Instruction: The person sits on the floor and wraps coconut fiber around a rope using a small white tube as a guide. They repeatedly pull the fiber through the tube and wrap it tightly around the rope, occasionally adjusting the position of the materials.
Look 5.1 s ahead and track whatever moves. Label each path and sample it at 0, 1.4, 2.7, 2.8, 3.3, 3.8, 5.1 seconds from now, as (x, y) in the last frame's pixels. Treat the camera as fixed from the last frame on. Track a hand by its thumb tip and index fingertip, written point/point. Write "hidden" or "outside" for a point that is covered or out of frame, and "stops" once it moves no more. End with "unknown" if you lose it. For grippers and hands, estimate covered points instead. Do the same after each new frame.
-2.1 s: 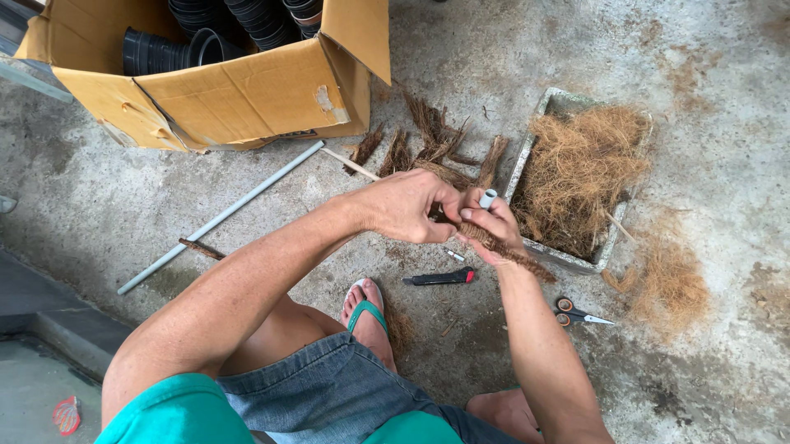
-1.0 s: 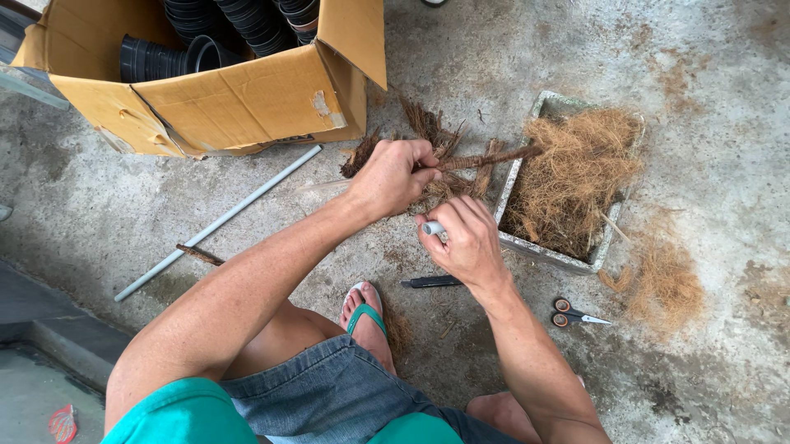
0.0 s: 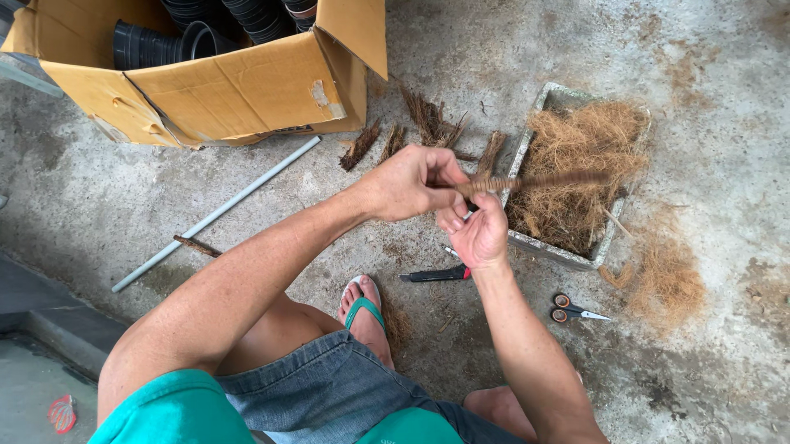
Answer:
fiber-wrapped wooden stick: (481, 186) (453, 190) (456, 177) (449, 189) (483, 208) (483, 171) (462, 255)
short pale plastic tube: hidden (466, 221) (435, 229) (435, 232) (504, 189) (489, 194) (480, 216)
left hand: (456, 200)/(458, 191) (436, 195)/(437, 195) (428, 175)/(432, 177) (427, 190)/(434, 192) (458, 214)/(460, 204) (460, 185)/(453, 177) (438, 253)/(442, 244)
right hand: (479, 194)/(469, 194) (457, 214)/(464, 217) (432, 224)/(437, 223) (438, 222)/(441, 224) (481, 205)/(491, 202) (470, 198)/(473, 203) (461, 227)/(467, 240)

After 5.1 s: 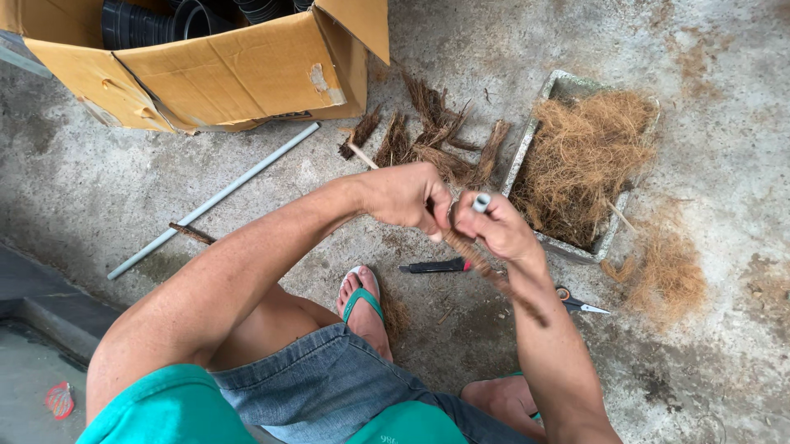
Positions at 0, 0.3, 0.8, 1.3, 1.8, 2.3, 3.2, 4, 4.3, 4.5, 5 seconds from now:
fiber-wrapped wooden stick: (462, 244) (486, 181) (497, 166) (519, 165) (647, 165) (660, 166) (669, 156) (663, 156) (609, 143) (606, 140) (600, 144)
short pale plastic tube: (481, 203) (489, 195) (501, 182) (525, 179) (668, 180) (690, 179) (686, 171) (681, 174) (609, 169) stops
reddish-brown sheet of coconut fiber: hidden hidden hidden hidden (444, 160) (444, 160) (443, 150) (453, 144) (508, 142) (538, 146) (545, 155)
left hand: (438, 242)/(442, 232) (463, 193)/(461, 184) (464, 188)/(466, 172) (471, 188)/(481, 176) (415, 192)/(411, 176) (382, 141)/(378, 147) (443, 179)/(457, 167) (437, 130)/(444, 128) (489, 126)/(503, 121) (516, 129)/(531, 122) (554, 140)/(559, 132)
right hand: (462, 215)/(467, 229) (486, 188)/(474, 173) (487, 179)/(477, 169) (508, 180)/(493, 175) (650, 170)/(632, 169) (677, 173)/(651, 173) (669, 166)/(648, 166) (663, 167)/(646, 163) (583, 162)/(574, 162) (580, 162)/(583, 155) (578, 160)/(578, 171)

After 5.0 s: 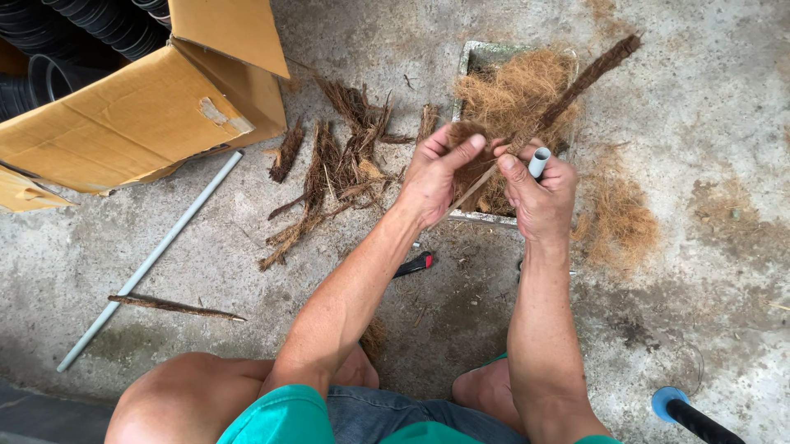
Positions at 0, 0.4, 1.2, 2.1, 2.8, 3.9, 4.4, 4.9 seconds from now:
fiber-wrapped wooden stick: (525, 138) (498, 146) (559, 148) (627, 137) (547, 135) (572, 134) (582, 138) (586, 139)
short pale plastic tube: (538, 163) (514, 172) (571, 181) (633, 170) (564, 161) (577, 160) (585, 162) (586, 164)
reddish-brown sheet of coconut fiber: (472, 160) (453, 157) (487, 185) (544, 158) (498, 138) (506, 156) (538, 154) hidden
narrow brown strip of coconut fiber: hidden (425, 125) hidden (326, 205) stops
left hand: (478, 141)/(482, 129) (437, 121)/(435, 120) (345, 170)/(314, 152) (497, 185)/(515, 166) (479, 158)/(485, 124) (504, 156)/(509, 124) (524, 174)/(534, 145) (521, 181)/(536, 156)
right hand: (506, 159)/(509, 169) (481, 166)/(485, 171) (544, 177)/(537, 173) (621, 154)/(604, 146) (564, 140)/(539, 134) (562, 152)/(558, 148) (569, 160)/(566, 154) (568, 162)/(574, 154)

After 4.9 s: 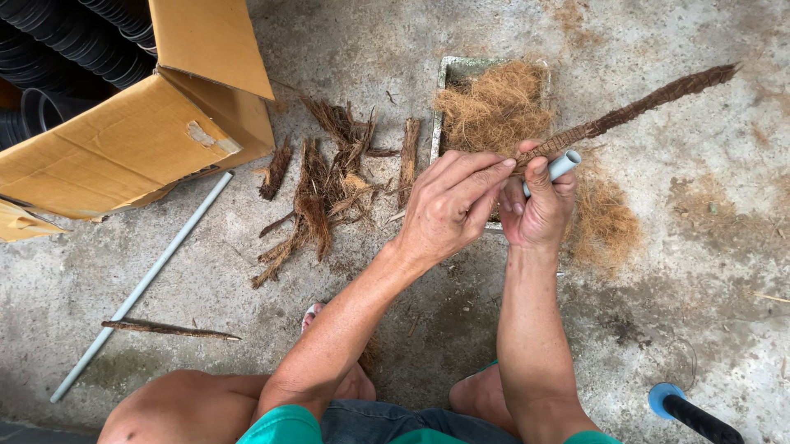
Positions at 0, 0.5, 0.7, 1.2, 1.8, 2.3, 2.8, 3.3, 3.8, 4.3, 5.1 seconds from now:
fiber-wrapped wooden stick: (555, 143) (553, 146) (550, 146) (544, 141) (544, 143) (515, 137) (509, 136) (516, 138) (518, 139) (540, 143) (548, 129)
short pale plastic tube: (559, 166) (556, 171) (555, 171) (551, 170) (550, 171) (545, 169) (545, 168) (544, 167) (534, 166) (538, 168) (555, 162)
reddish-brown sheet of coconut fiber: hidden hidden hidden hidden hidden (478, 188) (467, 196) (468, 195) (479, 191) (485, 184) (496, 171)
left hand: (497, 186)/(508, 161) (500, 189)/(507, 166) (500, 188)/(506, 167) (496, 185)/(500, 167) (499, 182)/(491, 141) (481, 168)/(478, 139) (474, 167)/(479, 154) (481, 169)/(485, 159) (486, 169)/(488, 155) (493, 182)/(499, 164) (480, 176)/(498, 148)
right hand: (542, 165)/(547, 157) (537, 170)/(541, 163) (533, 168)/(531, 163) (528, 169)/(531, 162) (530, 167)/(529, 166) (521, 161)/(510, 138) (514, 163)/(509, 153) (512, 171)/(513, 167) (506, 174)/(507, 162) (524, 178)/(516, 175) (529, 153)/(530, 166)

